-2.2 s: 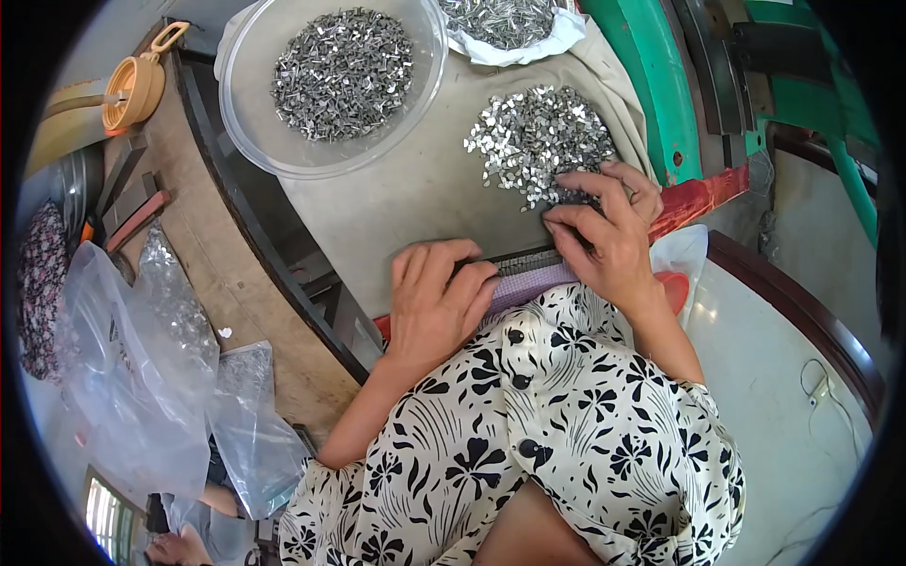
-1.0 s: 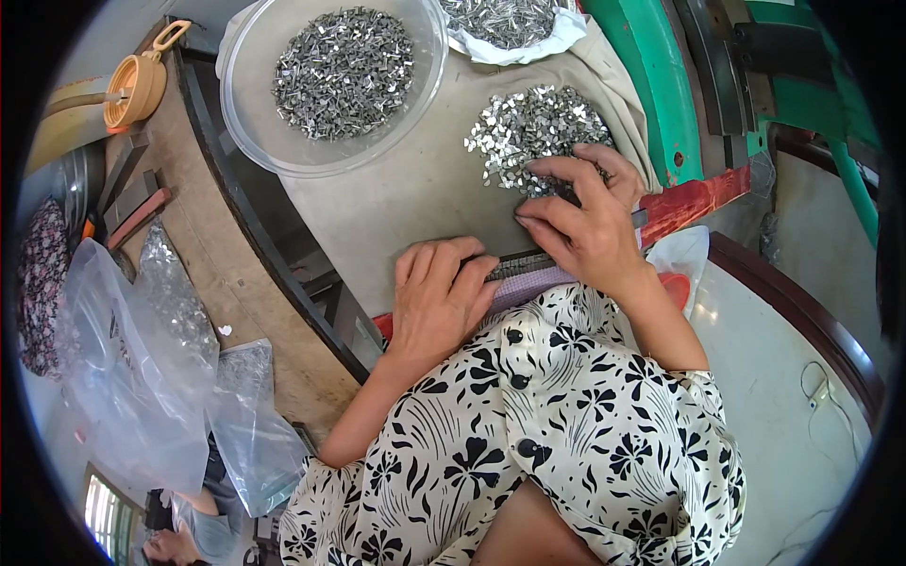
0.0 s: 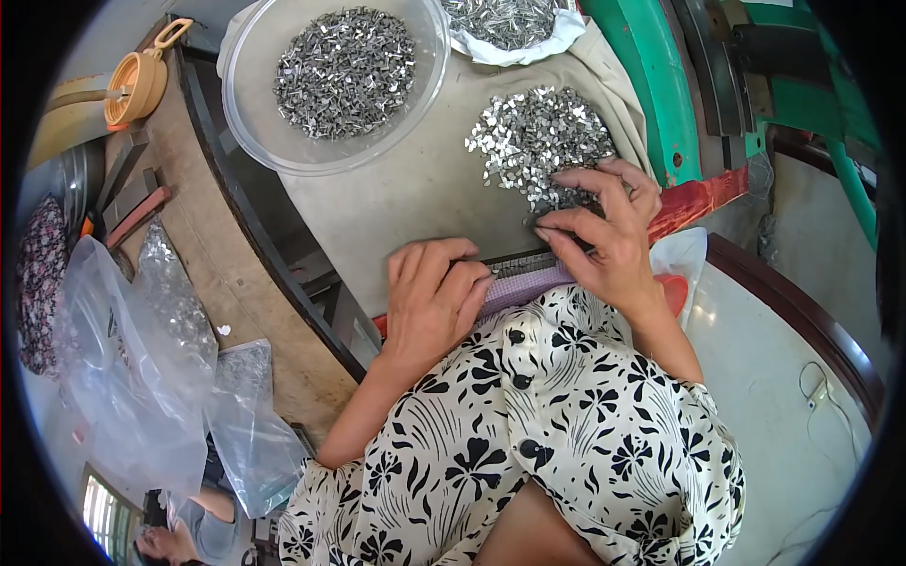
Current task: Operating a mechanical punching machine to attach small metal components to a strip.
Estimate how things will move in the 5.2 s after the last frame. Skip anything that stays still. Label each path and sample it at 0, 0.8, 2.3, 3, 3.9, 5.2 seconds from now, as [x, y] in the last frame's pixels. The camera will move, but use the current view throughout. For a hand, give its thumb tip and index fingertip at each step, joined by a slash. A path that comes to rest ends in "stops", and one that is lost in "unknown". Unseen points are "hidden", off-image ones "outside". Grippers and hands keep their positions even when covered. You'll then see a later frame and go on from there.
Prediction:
dark slotted metal strip: [512, 265] [512, 265] [526, 258] [516, 265] [512, 264] [535, 258]
left hand: [480, 284]/[478, 272] [491, 284]/[489, 271] [516, 281]/[511, 266] [501, 287]/[496, 261] [486, 285]/[481, 271] [520, 282]/[520, 264]
right hand: [548, 233]/[550, 224] [547, 274]/[546, 263] [556, 272]/[558, 261] [550, 268]/[548, 262] [552, 266]/[553, 257] [560, 270]/[563, 261]

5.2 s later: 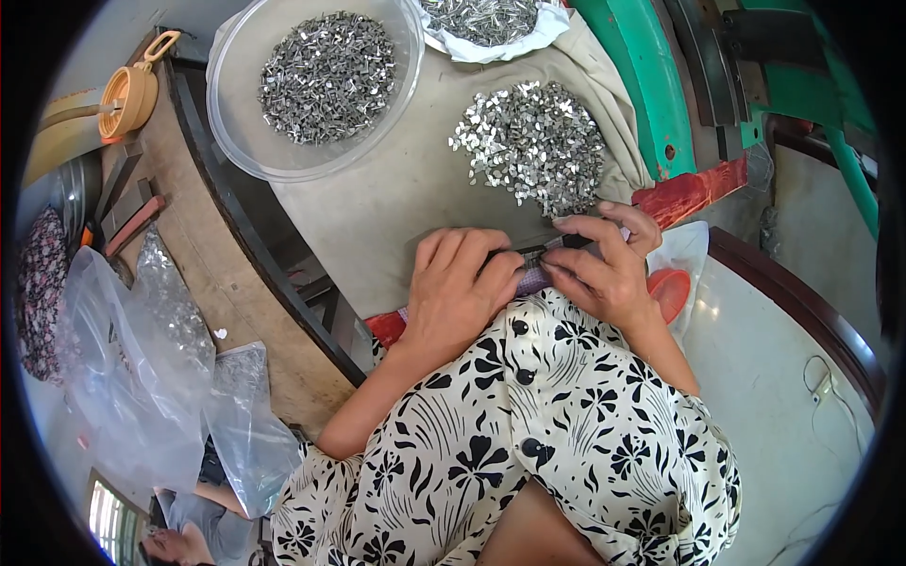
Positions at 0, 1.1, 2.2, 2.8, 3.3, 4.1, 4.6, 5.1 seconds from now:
dark slotted metal strip: [527, 256] [510, 262] [507, 263] [493, 266] stops
left hand: [512, 281]/[512, 262] [493, 285]/[484, 260] [488, 283]/[481, 273] [431, 197]/[394, 239] [452, 213]/[420, 253] [443, 211]/[415, 247] [453, 218]/[426, 253] [445, 235]/[417, 271]
right hand: [554, 268]/[556, 258] [554, 274]/[550, 262] [564, 258]/[586, 218] [567, 259]/[593, 213] [556, 264]/[567, 216] [529, 271]/[569, 186] [524, 272]/[554, 190] [518, 277]/[519, 220]

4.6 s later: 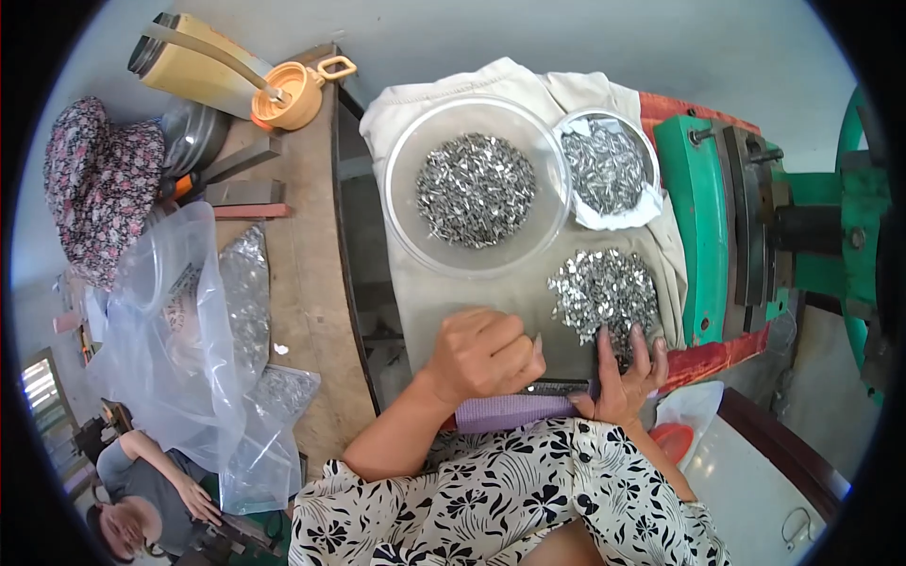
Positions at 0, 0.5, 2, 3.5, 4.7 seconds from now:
left hand: [529, 339]/[501, 359] [517, 349]/[489, 371] [513, 334]/[538, 319] [510, 396]/[516, 385] [495, 404]/[501, 379]
right hand: [560, 396]/[605, 335] [555, 399]/[570, 353] [571, 359]/[577, 352] [592, 401]/[602, 391] [578, 406]/[594, 381]

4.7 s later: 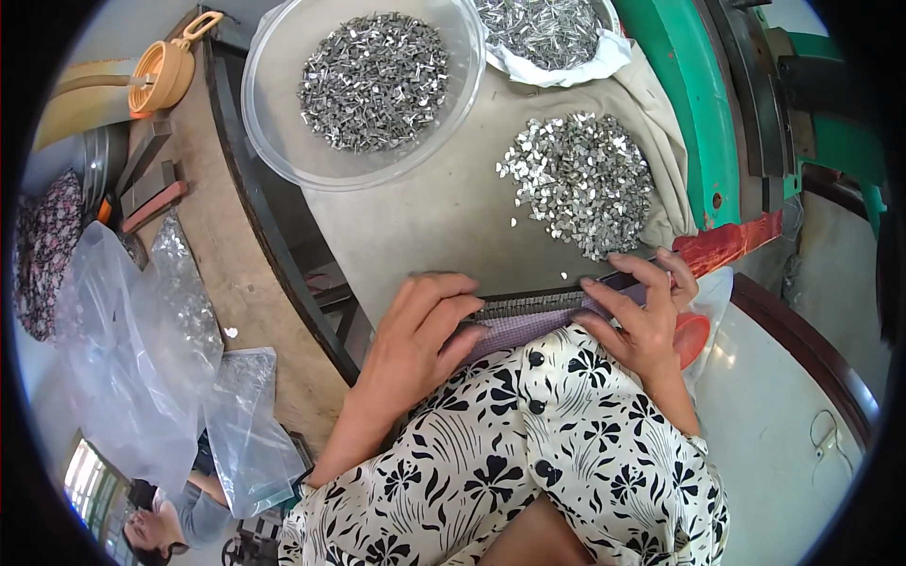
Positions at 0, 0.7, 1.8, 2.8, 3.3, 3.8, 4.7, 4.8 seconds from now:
right hand: [578, 319]/[590, 287] [577, 312]/[583, 292] [538, 326]/[566, 276] [568, 305]/[609, 266] [578, 307]/[609, 281] [578, 308]/[586, 301] [580, 306]/[574, 306] [578, 306]/[574, 306]

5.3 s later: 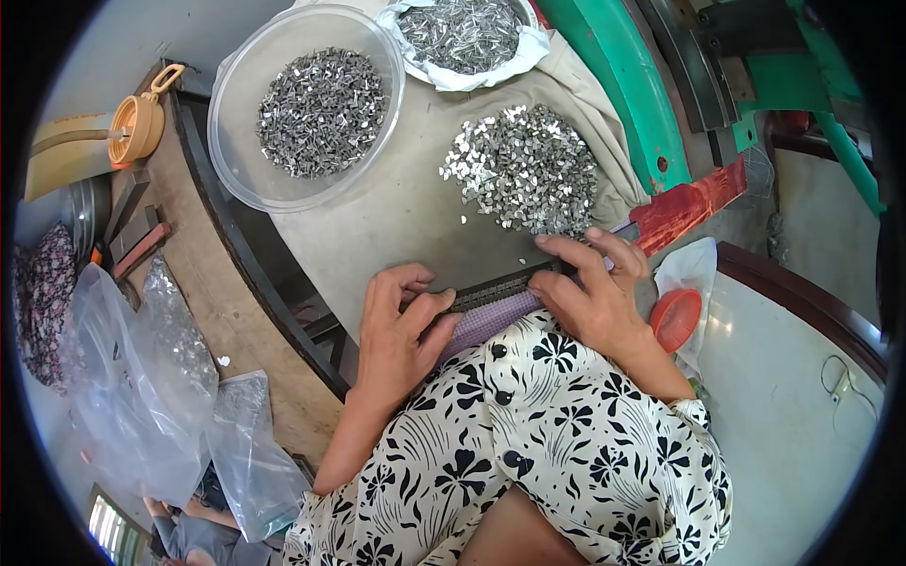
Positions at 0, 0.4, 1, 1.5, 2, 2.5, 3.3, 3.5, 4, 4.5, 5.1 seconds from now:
left hand: [451, 320]/[446, 296] [449, 321]/[443, 296] [580, 528]/[600, 522] [568, 562]/[615, 543] outside/[670, 546] [576, 556]/[610, 525] unknown
right hand: [542, 290]/[540, 287] [527, 303]/[505, 297] [565, 103]/[562, 84] [599, 76]/[593, 65] [587, 83]/[584, 81] [597, 84]/[596, 78] [466, 66]/[456, 56] [472, 72]/[460, 62] [474, 71]/[462, 64] [478, 74]/[471, 66] [484, 37]/[481, 36]

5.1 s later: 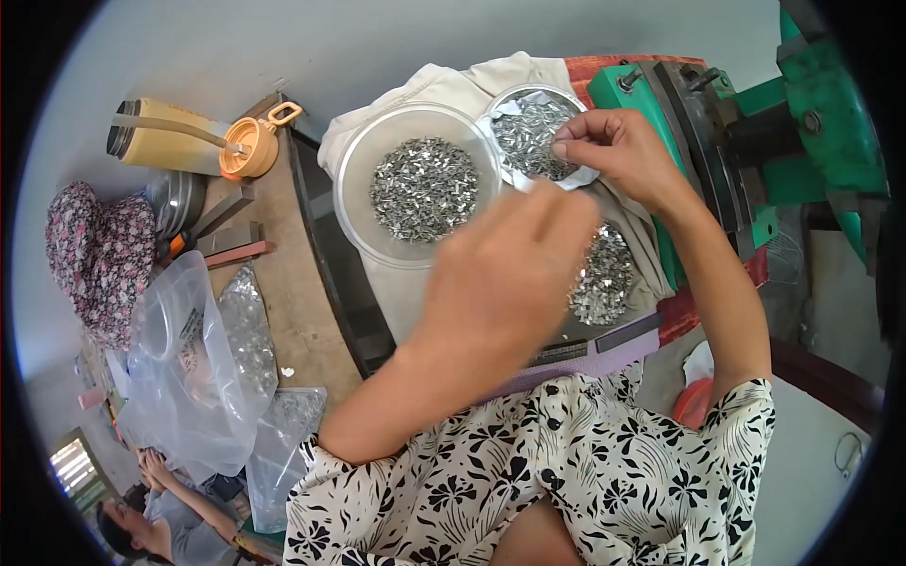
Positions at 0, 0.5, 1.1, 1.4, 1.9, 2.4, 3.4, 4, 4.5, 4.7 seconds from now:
small bunch of thin metal pins: [555, 143] [559, 124] [565, 122] [559, 121] [567, 107] [569, 108] [563, 142] [628, 302] [613, 314] [604, 314]
left hand: [585, 249]/[589, 235] [559, 154]/[544, 134] [545, 136]/[542, 128] [546, 133]/[540, 127] [561, 121]/[561, 111] [558, 121]/[557, 111] [546, 255]/[550, 242] [549, 341]/[555, 331] [551, 311]/[553, 301] [562, 216]/[559, 212]
right hand: [557, 149]/[555, 147] [562, 125]/[556, 132] [567, 125]/[548, 130] [571, 126]/[548, 128] [575, 109]/[555, 109] [570, 113]/[560, 114] [567, 149]/[573, 141] [625, 306]/[625, 302] [614, 313]/[611, 311] [604, 315]/[603, 313]

